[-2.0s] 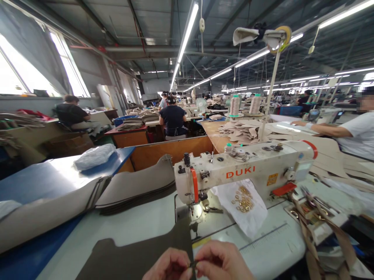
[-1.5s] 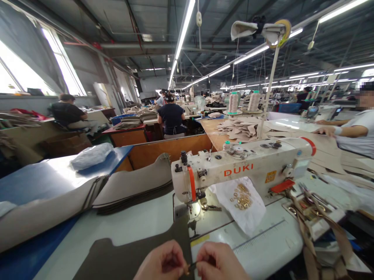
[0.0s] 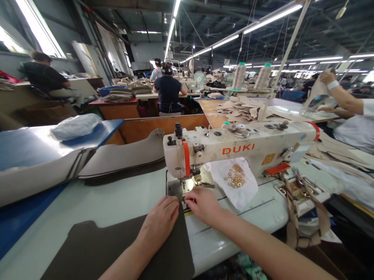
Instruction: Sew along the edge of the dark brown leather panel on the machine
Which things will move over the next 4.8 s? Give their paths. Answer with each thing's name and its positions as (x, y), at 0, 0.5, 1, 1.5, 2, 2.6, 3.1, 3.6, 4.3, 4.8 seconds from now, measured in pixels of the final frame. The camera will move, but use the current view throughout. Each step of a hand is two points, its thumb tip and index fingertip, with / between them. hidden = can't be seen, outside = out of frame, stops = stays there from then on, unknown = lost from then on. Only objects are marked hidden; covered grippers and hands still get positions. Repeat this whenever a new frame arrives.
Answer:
dark brown leather panel: (120, 249) (120, 249) (123, 245) (125, 241) (129, 237) (128, 237) (128, 236) (126, 236) (119, 244) (116, 247)
left hand: (177, 205)/(182, 209) (178, 205)/(182, 210) (177, 202)/(180, 208) (177, 203)/(180, 209) (178, 205)/(181, 211) (176, 205)/(179, 209) (179, 203)/(181, 208) (178, 203)/(180, 208) (179, 205)/(181, 210) (172, 212)/(182, 211)
right hand: (186, 201)/(184, 204) (186, 208)/(186, 211) (199, 245)/(189, 236) (182, 247)/(181, 241) (182, 246)/(181, 241) (182, 247)/(181, 243) (182, 247)/(181, 243) (183, 247)/(181, 242) (182, 219)/(180, 216) (183, 220)/(181, 219)

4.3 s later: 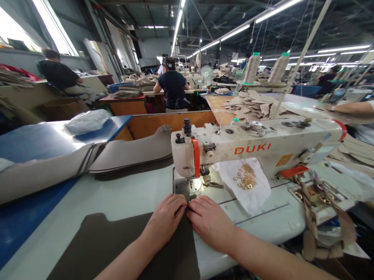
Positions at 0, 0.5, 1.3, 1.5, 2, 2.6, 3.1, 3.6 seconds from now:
dark brown leather panel: (126, 245) (124, 247) (141, 217) (142, 214) (142, 215) (139, 221) (139, 216) (137, 218)
small leather tab with gold ring: (188, 202) (187, 203) (191, 186) stops
left hand: (186, 205)/(188, 209) (179, 211)/(189, 211) (187, 188)/(192, 189) (187, 186)/(192, 187) (187, 185)/(192, 186) (185, 194)/(191, 188) stops
right hand: (189, 219)/(187, 215) (190, 219)/(188, 218) (193, 199)/(193, 199) (194, 196)/(194, 197) (194, 196)/(194, 196) (193, 206)/(191, 205) (193, 201)/(192, 202) (193, 203)/(192, 202)

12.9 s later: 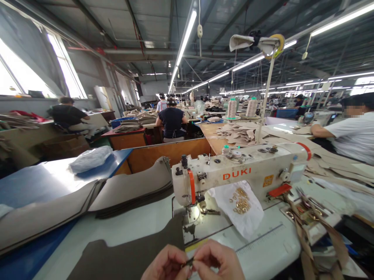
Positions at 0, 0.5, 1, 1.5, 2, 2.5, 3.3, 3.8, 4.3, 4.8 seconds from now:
dark brown leather panel: (129, 258) (129, 258) (129, 258) (128, 272) (130, 277) outside outside (135, 276) stops
small leather tab with gold ring: (189, 263) (190, 265) (189, 272) (181, 240) (184, 238) (186, 234) stops
right hand: (196, 268)/(194, 268) (197, 270)/(193, 272) (200, 277)/(197, 278) (190, 242)/(187, 244) (189, 239)/(186, 243) (194, 235)/(189, 239) (193, 241)/(193, 244) outside/(200, 279) outside/(193, 276) outside/(188, 277)

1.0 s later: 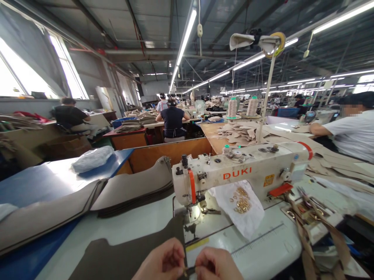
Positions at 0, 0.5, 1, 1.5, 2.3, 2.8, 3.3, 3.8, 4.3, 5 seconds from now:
dark brown leather panel: (129, 258) (130, 270) (131, 275) (133, 279) (135, 279) (136, 275) (137, 272) (138, 273) (136, 274) (132, 279)
small leather tab with gold ring: (189, 271) (182, 239) (185, 236) (187, 233) stops
left hand: (176, 270)/(179, 263) (176, 253)/(177, 232) (181, 239)/(187, 244) (183, 236)/(187, 240) (184, 236)/(187, 241) stops
right hand: (200, 275)/(198, 276) (190, 241)/(187, 242) (189, 238)/(187, 242) (195, 234)/(189, 238) (193, 240)/(194, 243) outside/(200, 278) outside/(194, 275) outside/(189, 275) (192, 278)/(188, 270) (191, 252)/(189, 250)

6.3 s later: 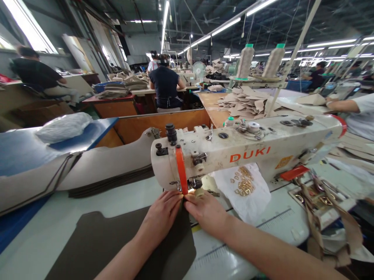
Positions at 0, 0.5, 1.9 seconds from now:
left hand: (181, 201)/(185, 198) (179, 199)/(185, 198) (175, 207)/(183, 199)
right hand: (187, 209)/(187, 210) (188, 207)/(188, 209) (185, 217)/(185, 217)

